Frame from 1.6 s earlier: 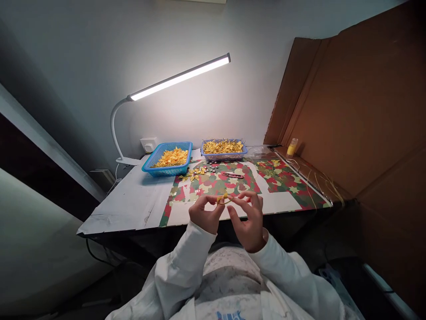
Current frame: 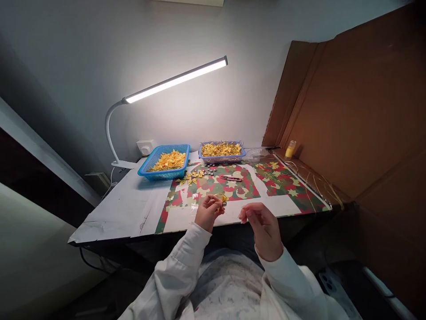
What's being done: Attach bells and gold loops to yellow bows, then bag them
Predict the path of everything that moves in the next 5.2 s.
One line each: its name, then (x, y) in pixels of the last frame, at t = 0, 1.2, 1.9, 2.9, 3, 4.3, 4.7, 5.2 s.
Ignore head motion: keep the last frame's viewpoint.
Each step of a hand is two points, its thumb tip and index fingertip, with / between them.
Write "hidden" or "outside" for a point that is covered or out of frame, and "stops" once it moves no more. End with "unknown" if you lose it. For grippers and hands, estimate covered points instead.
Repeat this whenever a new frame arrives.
yellow ribbon bow with silver bell: (222, 200) (234, 206) (234, 207) stops
needle with thin gold thread: (233, 218) (236, 214) (235, 213) (223, 194) stops
left hand: (225, 202)/(219, 201) (236, 209)/(224, 210) (235, 210)/(225, 212) (232, 205)/(225, 212) stops
right hand: (248, 212)/(243, 211) (240, 215)/(239, 221) (240, 215)/(238, 220) (238, 218)/(237, 223) stops

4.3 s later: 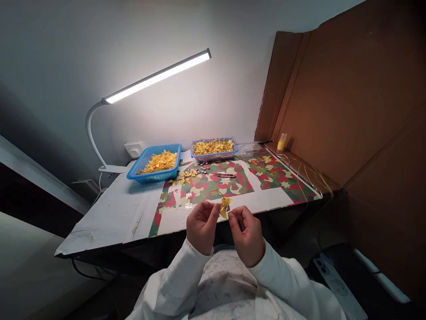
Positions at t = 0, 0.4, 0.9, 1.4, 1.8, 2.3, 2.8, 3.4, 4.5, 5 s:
needle with thin gold thread: (215, 194) (215, 194) (214, 194) (214, 194) (216, 194) (223, 217) (223, 219) (224, 219) (224, 215) (219, 211)
left hand: (223, 204)/(219, 209) (220, 205)/(220, 209) (221, 203)/(219, 208) (219, 205)/(219, 209) (220, 207)/(220, 207) (222, 208)/(221, 209) (224, 209)/(220, 209) (223, 208)/(220, 208) (229, 209)/(226, 215) (225, 208)/(223, 212)

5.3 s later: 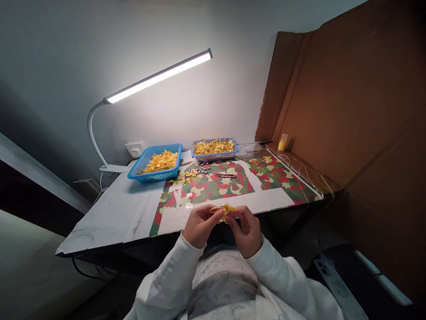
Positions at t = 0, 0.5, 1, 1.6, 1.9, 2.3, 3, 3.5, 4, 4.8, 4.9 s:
yellow ribbon bow with silver bell: (226, 212) (226, 211) (226, 210) (225, 212) (224, 212) (218, 202) (214, 195) stops
needle with thin gold thread: (216, 209) (227, 224) (224, 206) (230, 190) (230, 190) (221, 184) (211, 189) hidden hidden hidden hidden
left hand: (227, 210)/(226, 213) (222, 210)/(224, 214) (220, 210)/(221, 212) (220, 214)/(222, 214) (219, 214)/(221, 215) (214, 201)/(216, 203) (216, 182)/(213, 188) (219, 188)/(218, 187) (211, 184)/(213, 181) (212, 186)/(212, 188) (212, 186)/(210, 193)
right hand: (227, 218)/(229, 218) (225, 208)/(224, 207) (223, 196)/(223, 196) (242, 169)/(241, 167) (241, 170)/(240, 168) (229, 166)/(228, 165) (211, 171)/(209, 170) (212, 180)/(210, 180) (209, 187)/(210, 188) (215, 182)/(216, 185) (214, 183)/(216, 185)

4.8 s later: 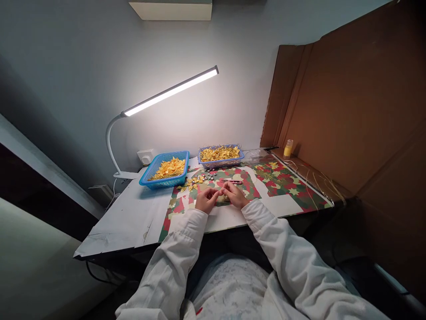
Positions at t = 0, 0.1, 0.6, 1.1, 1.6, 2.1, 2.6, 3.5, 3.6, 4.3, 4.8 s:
left hand: (219, 192)/(219, 194) (219, 192)/(217, 199) (218, 191)/(217, 185) (222, 193)/(222, 197) (219, 192)/(219, 190) (217, 190)/(217, 188) (218, 193)/(217, 199) (218, 193)/(216, 198) (218, 191)/(217, 195) (216, 189)/(218, 185) (215, 187)/(217, 184)

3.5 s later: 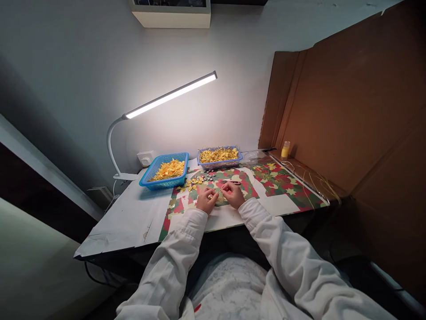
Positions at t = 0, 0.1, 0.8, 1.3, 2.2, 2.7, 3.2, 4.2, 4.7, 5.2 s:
left hand: (217, 193)/(215, 198) (217, 192)/(216, 195) (216, 189)/(217, 185) (214, 188)/(216, 184) (219, 192)/(219, 196) (217, 198)/(217, 202) (219, 201)/(217, 204) (223, 194)/(221, 190) (218, 188)/(219, 192) (216, 182)/(217, 185)
right hand: (221, 191)/(224, 192) (221, 190)/(224, 191) (222, 191)/(223, 192) (220, 191)/(221, 188) (219, 191)/(219, 193) (226, 182)/(226, 185) (230, 179)/(230, 182) (224, 183)/(223, 186) (216, 196)/(218, 196) (216, 198)/(220, 201)

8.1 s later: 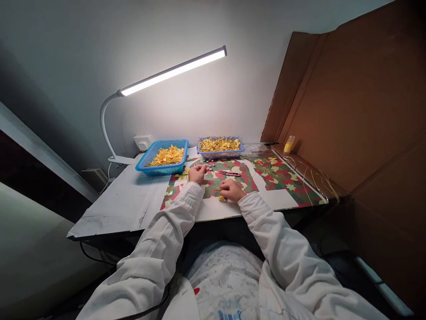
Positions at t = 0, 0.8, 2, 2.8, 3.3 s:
red thread snips: (232, 173) (228, 171) (234, 173) (230, 184) (230, 183)
needle with thin gold thread: hidden hidden (214, 179) (221, 166) (222, 167)
right hand: (219, 191)/(223, 196) (228, 176)/(228, 171) (233, 175)/(234, 175) (232, 186)/(231, 184) (232, 185)/(231, 184)

